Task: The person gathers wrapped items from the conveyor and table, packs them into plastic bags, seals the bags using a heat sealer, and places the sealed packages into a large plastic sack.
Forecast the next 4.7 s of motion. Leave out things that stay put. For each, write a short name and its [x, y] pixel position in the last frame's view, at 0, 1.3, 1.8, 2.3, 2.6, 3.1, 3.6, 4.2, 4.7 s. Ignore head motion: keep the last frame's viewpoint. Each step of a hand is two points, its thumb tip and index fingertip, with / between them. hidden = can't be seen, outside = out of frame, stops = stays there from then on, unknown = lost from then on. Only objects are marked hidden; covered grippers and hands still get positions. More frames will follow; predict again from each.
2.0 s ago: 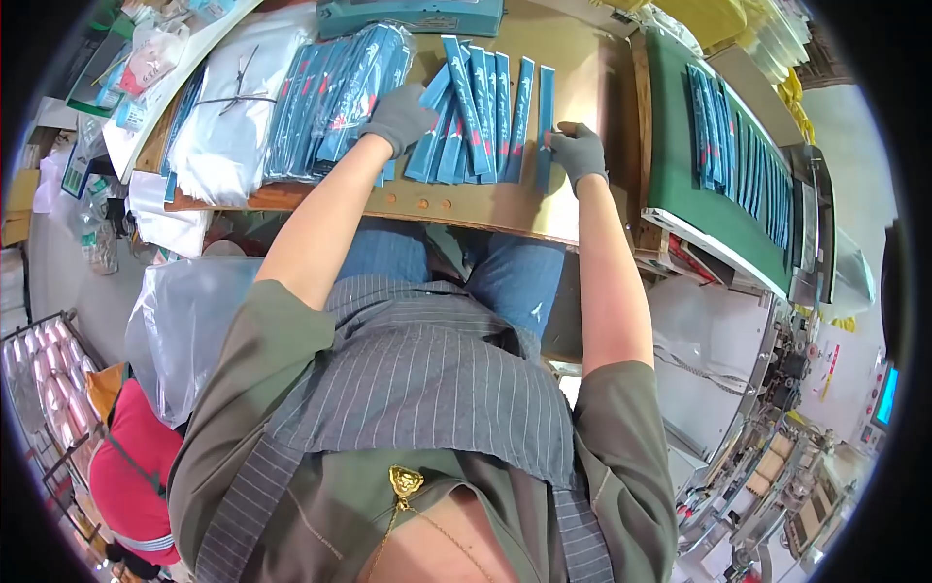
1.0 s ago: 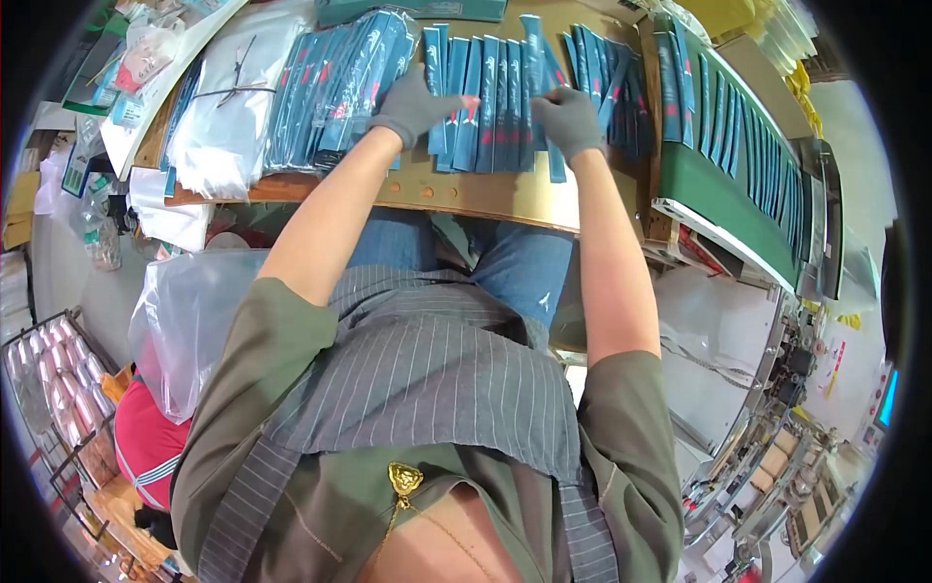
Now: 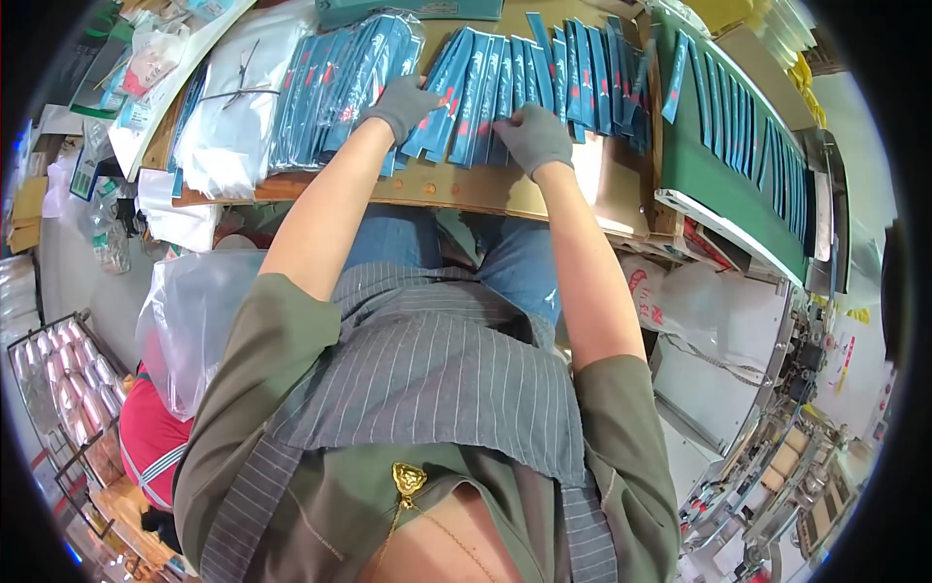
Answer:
blue chopstick wrapper: hidden [548, 184] [497, 195] hidden hidden hidden hidden hidden hidden
blue chopstick wrapper: hidden hidden hidden hidden [485, 97] [568, 137] [627, 237] [677, 258] [711, 306]
pair of wooden chopsticks: hidden hidden hidden hidden hidden hidden [690, 202] [755, 307] [748, 315]
bundle of blue wrapped chopsticks: [495, 95] [546, 87] stops
left hand: [444, 100]/[428, 83] [523, 206]/[520, 238] [504, 187]/[509, 194] outside [486, 121]/[466, 118] [509, 190]/[508, 195] [596, 252]/[587, 278] [685, 268]/[673, 273] [713, 319]/[698, 320]
right hand: [498, 122]/[518, 125] [603, 157]/[579, 159] [779, 404]/[785, 400] [751, 414]/[758, 417] [735, 353]/[736, 345] [622, 83]/[603, 98] [685, 226]/[663, 218] [792, 323]/[783, 315] [767, 317]/[768, 303]

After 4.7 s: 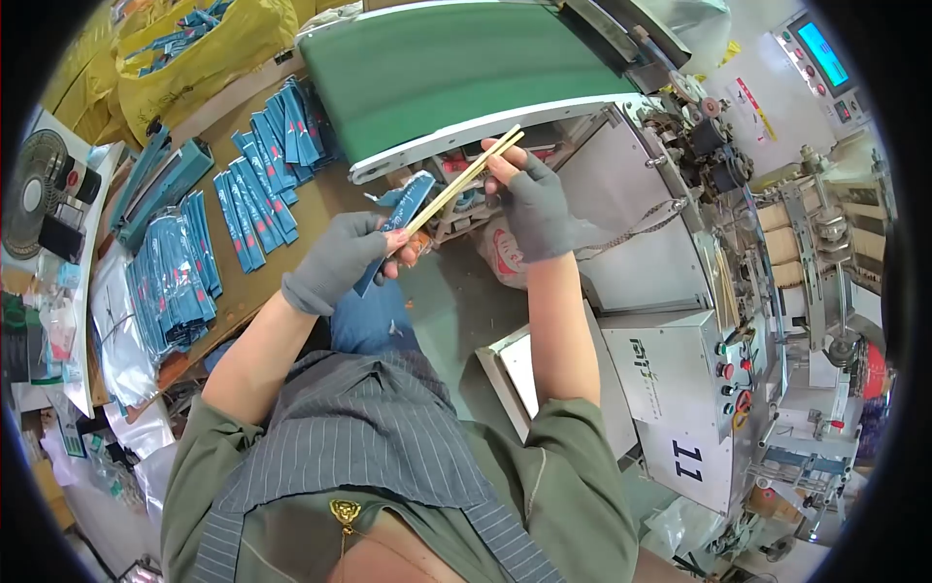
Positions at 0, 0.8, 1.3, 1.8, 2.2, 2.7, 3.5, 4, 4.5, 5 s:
blue chopstick wrapper: [398, 222] [350, 243] hidden hidden hidden hidden hidden hidden hidden hidden
pair of wooden chopsticks: [463, 182] [396, 195] hidden hidden hidden hidden hidden hidden hidden hidden
bundle of blue wrapped chopsticks: [269, 175] [269, 175] [269, 175] [281, 178] [267, 194] [260, 202] [249, 205] [199, 163] [218, 314] [219, 344]
left hand: [405, 230]/[408, 243] [356, 238]/[368, 253] [178, 3]/[187, 13] [205, 247]/[195, 253] [202, 245]/[201, 253] [205, 239]/[204, 250] [192, 206]/[210, 222] [163, 220]/[153, 183] [163, 309]/[191, 286] [103, 370]/[104, 373]
right hand: [496, 158]/[488, 146] [728, 244]/[735, 247] [662, 189]/[677, 173] [275, 115]/[307, 86] [258, 137]/[310, 100] [256, 158]/[299, 110] [219, 178]/[259, 153] [153, 211]/[166, 171] [125, 296]/[128, 270] [145, 290]/[158, 299]

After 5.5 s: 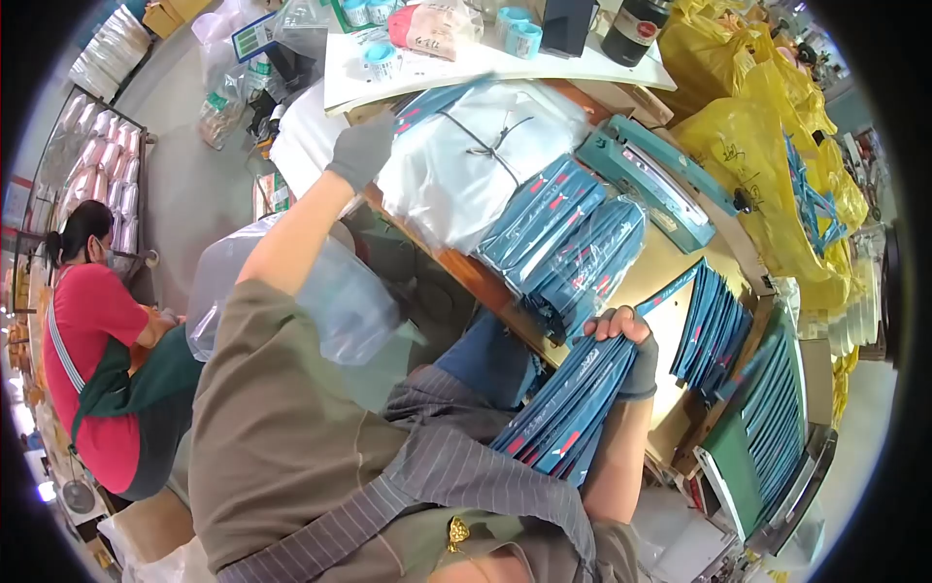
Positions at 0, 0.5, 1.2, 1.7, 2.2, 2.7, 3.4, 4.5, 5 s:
teal heat sealer: [651, 179] [651, 179] [651, 179] [651, 179] [651, 179] [651, 179] [651, 179] [660, 162] [652, 170]
bundle of blue wrapped chopsticks: [571, 405] [587, 434] [586, 414] [583, 454] [604, 497] [625, 474] [728, 412] [636, 236] [640, 242]
single blue chopstick packet: [434, 102] [581, 343] [563, 364] [614, 378] [562, 447] hidden hidden hidden hidden
clear plastic bag: hidden hidden [439, 200] [595, 344] [700, 431] [625, 474] [726, 413] [636, 236] [640, 242]
left hand: [389, 130]/[386, 125] [540, 381]/[531, 383] [422, 210]/[417, 202] [649, 350]/[632, 364] [668, 466]/[658, 447] [645, 483]/[640, 472] [743, 346]/[730, 337] [654, 212]/[639, 211] [659, 217]/[645, 217]
right hand: [632, 320]/[619, 333] [643, 356]/[621, 337] [640, 336]/[626, 337] [650, 381]/[635, 353] [703, 429]/[690, 398] [650, 468]/[657, 468] [761, 409]/[759, 404] [728, 175]/[738, 182] [718, 191]/[720, 201]

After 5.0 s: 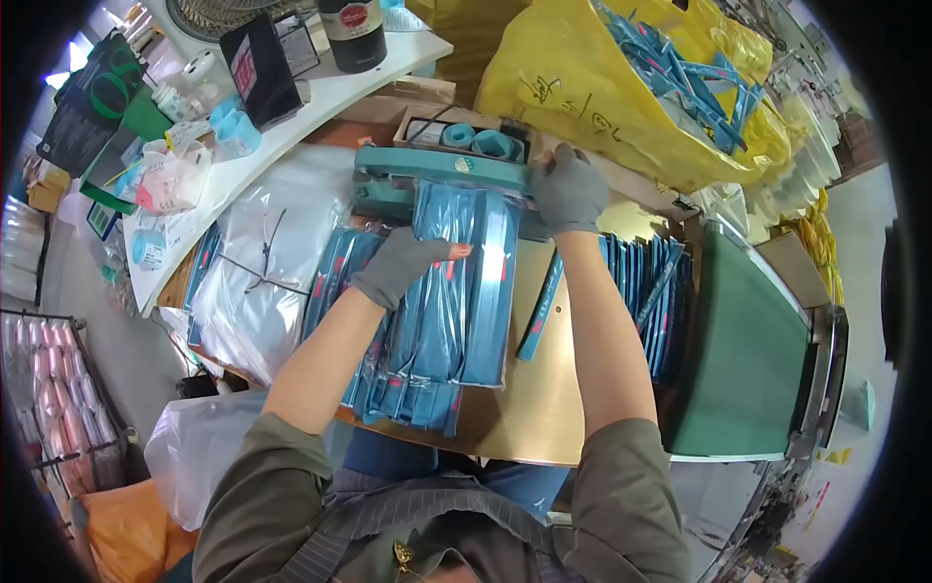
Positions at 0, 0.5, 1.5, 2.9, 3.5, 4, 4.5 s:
teal heat sealer: [451, 175] [467, 192] stops
bundle of blue wrapped chopsticks: [459, 284] [358, 286] [335, 274] stops
clear plastic bag: [459, 284] [358, 286] [335, 274] stops
bundle of blue wrapped chopsticks: [644, 299] [609, 299] [594, 437] [529, 551] [520, 536] [516, 556] [502, 547]
clear plastic bag: hidden hidden hidden [559, 474] [568, 501] [539, 456] [449, 486]
left hand: [461, 249]/[456, 247] [424, 258]/[392, 219] [575, 492]/[608, 421] [594, 460]/[586, 447] [542, 466]/[547, 451] [525, 403]/[500, 403] [458, 405]/[464, 417]
right hand: [544, 153]/[557, 160] [656, 269]/[684, 274] [573, 508]/[644, 406] [610, 525]/[606, 476] [598, 486]/[584, 472] [593, 527]/[589, 464] [563, 516]/[550, 467]

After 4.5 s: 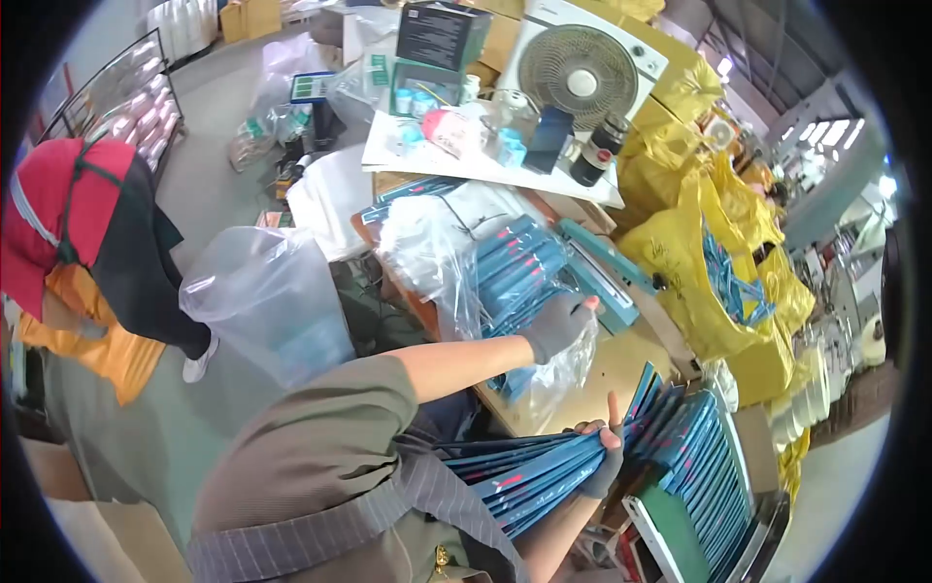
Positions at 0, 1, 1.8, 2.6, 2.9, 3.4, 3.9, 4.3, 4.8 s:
large translucent plastic sack: [274, 306] [274, 306] [274, 306] [274, 306] [274, 306] [274, 306] [274, 306] [244, 318] [277, 340]
bundle of blue wrapped chopsticks: [513, 265] [513, 265] [513, 265] [513, 265] [513, 273] [526, 265] [519, 390] [272, 215] [296, 359]
clear plastic bag: [513, 265] [513, 265] [513, 265] [513, 265] [513, 273] [526, 265] [519, 390] [272, 215] [296, 359]
bundle of blue wrapped chopsticks: [527, 474] [626, 390] [629, 384] [575, 308] [582, 303] [572, 325] [539, 398] [269, 234] hidden
clear plastic bag: [561, 364] [626, 390] [629, 384] [575, 308] [582, 303] [572, 325] [539, 398] [269, 234] hidden
left hand: [598, 314]/[588, 331] [608, 368]/[603, 365] [680, 376]/[675, 376] [597, 286]/[583, 284] [546, 254]/[536, 220] [560, 250]/[553, 246] [517, 361]/[510, 339] [204, 274]/[188, 284] [195, 325]/[199, 319]
right hand: [606, 428]/[604, 399] [663, 430]/[665, 427] [676, 391]/[681, 396] [643, 275]/[647, 284] [643, 279]/[646, 286] [585, 325]/[592, 324] [554, 381]/[549, 363] [269, 188]/[260, 191] [318, 338]/[308, 329]

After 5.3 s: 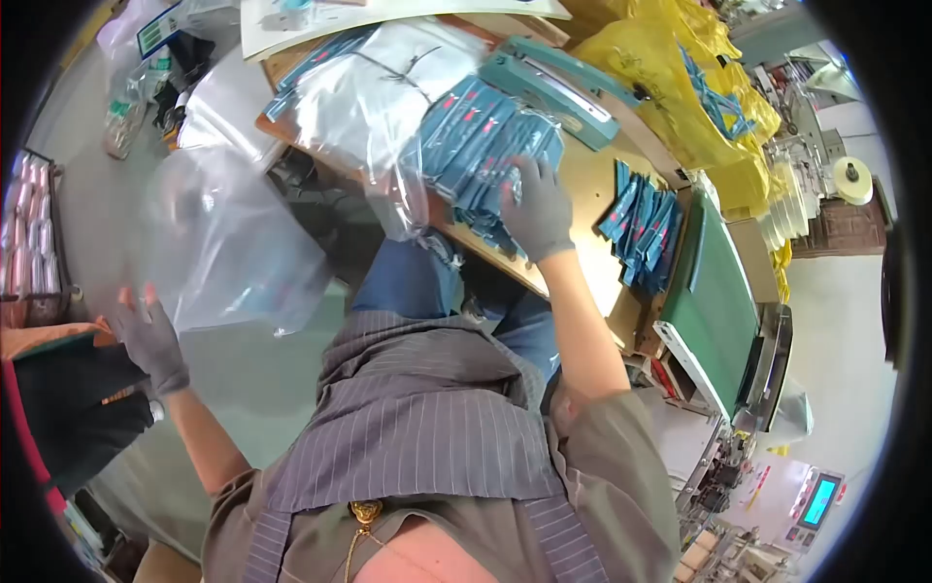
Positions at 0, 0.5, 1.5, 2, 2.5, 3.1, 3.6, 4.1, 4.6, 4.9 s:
clear bag of blue wrapped chopsticks: [507, 178] [605, 176] [601, 192] [548, 135] [536, 135] [541, 147] stops
bundle of blue wrapped chopsticks: [641, 226] [641, 226] [641, 226] [641, 226] [641, 226] [625, 221] [639, 205] [605, 284] [532, 306] [525, 314]
left hand: [150, 282]/[143, 286] [621, 127]/[614, 123] [684, 150]/[678, 130] [579, 103]/[571, 103] [559, 103]/[552, 99] [628, 188]/[603, 155] [663, 215]/[641, 194] [641, 273]/[641, 255] [420, 195]/[406, 188] [541, 194]/[538, 193]
right hand: [499, 193]/[503, 168] [660, 167]/[660, 168] [686, 154]/[673, 169] [641, 51]/[647, 60] [618, 92]/[621, 100] [666, 204]/[675, 222] [670, 206]/[654, 198] [667, 231]/[675, 198] [565, 215]/[547, 219] [568, 223]/[543, 213]

